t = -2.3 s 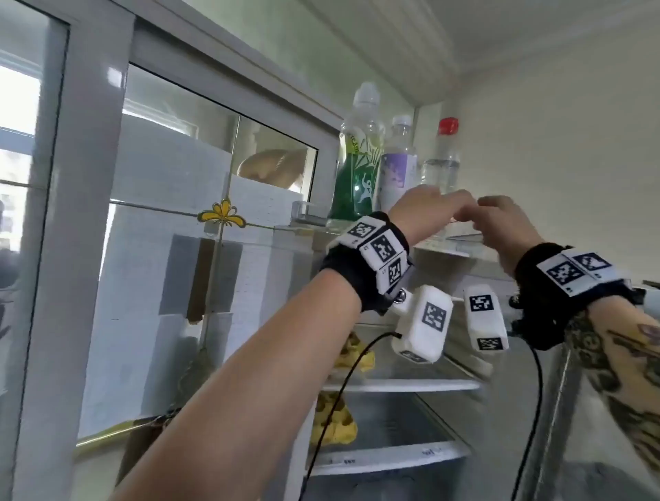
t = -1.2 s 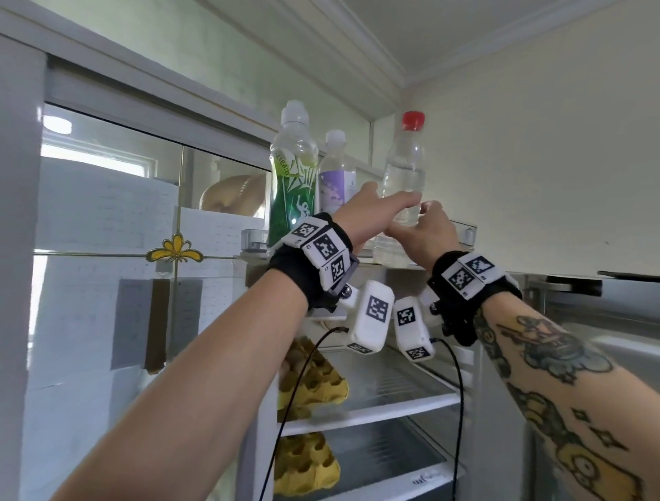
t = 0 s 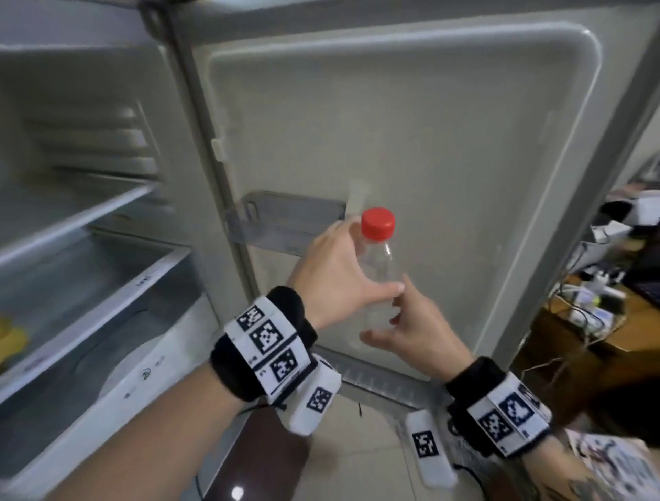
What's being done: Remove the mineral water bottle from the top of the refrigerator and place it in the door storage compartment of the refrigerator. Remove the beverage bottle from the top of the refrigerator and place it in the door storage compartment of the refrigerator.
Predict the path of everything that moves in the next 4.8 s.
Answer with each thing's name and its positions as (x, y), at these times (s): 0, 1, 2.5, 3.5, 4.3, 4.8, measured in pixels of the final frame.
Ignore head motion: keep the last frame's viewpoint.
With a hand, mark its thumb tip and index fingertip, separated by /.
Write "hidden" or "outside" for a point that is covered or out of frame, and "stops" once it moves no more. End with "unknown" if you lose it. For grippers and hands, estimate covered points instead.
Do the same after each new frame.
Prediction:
clear water bottle with red cap: (378, 274) (443, 355) (438, 365) stops
left hand: (408, 289)/(378, 246) (435, 357)/(436, 336) (434, 370)/(410, 336) outside unknown
right hand: (361, 337)/(381, 298) (440, 369)/(446, 339) (439, 376)/(453, 334) outside unknown

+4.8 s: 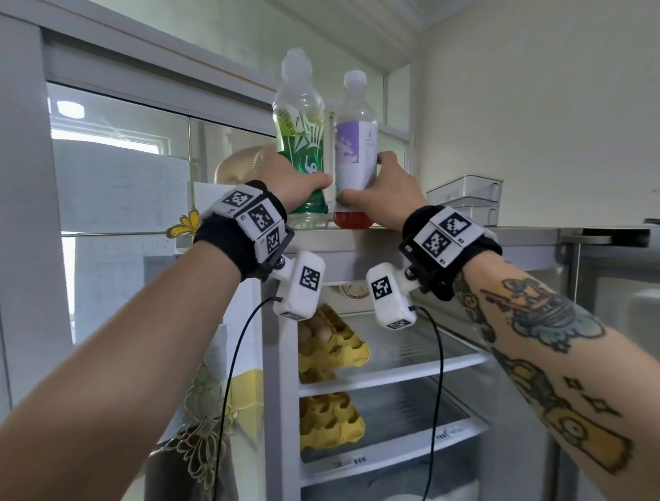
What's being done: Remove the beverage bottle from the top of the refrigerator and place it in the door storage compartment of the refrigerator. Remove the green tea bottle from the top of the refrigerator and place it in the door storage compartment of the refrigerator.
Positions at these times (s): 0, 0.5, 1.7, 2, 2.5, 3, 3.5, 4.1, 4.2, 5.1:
purple-label beverage bottle with white cap: (355, 152) (430, 151) outside outside outside outside outside outside outside outside
left hand: (341, 175)/(300, 172) (410, 176)/(360, 129) outside outside outside outside outside outside outside (401, 247)/(403, 238)
right hand: (338, 193)/(368, 166) (407, 192)/(441, 154) outside outside outside outside outside outside outside (415, 266)/(419, 252)

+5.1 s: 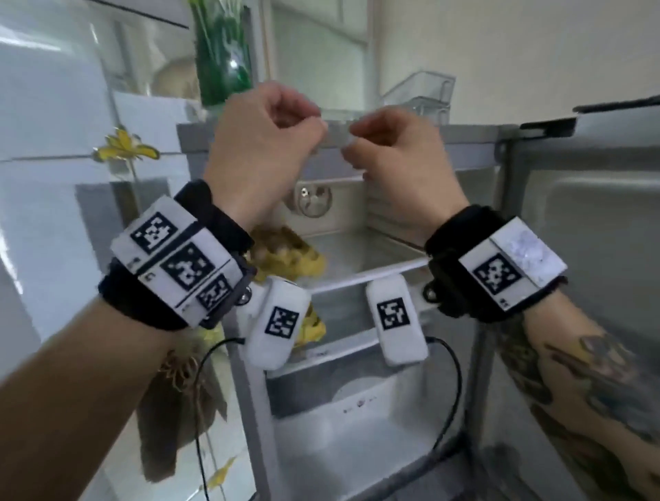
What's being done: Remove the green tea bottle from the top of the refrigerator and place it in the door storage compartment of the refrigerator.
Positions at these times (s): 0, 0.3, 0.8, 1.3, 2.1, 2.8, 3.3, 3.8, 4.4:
green-label tea bottle: (222, 46) (222, 46) (216, 0) hidden hidden hidden hidden hidden outside
left hand: (323, 121)/(324, 110) (213, 13)/outside (245, 33)/(235, 25) unknown
right hand: (341, 146)/(346, 133) (242, 42)/(271, 15) (201, 73)/(229, 46) unknown

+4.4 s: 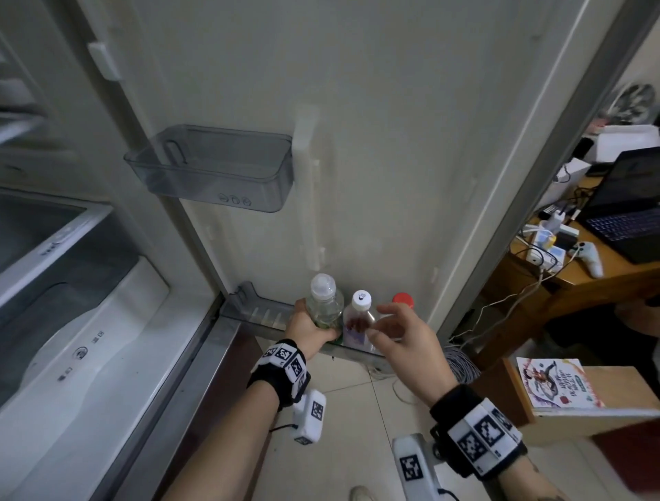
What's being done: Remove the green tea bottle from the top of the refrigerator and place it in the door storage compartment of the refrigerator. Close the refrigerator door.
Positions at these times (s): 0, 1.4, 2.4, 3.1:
green-label tea bottle: (324, 308) (318, 365) hidden hidden
grey refrigerator door: (340, 155) (353, 225) outside outside
left hand: (343, 335)/(319, 311) (475, 385)/(488, 313) outside outside
right hand: (371, 332)/(375, 312) (488, 316)/(460, 307) outside outside

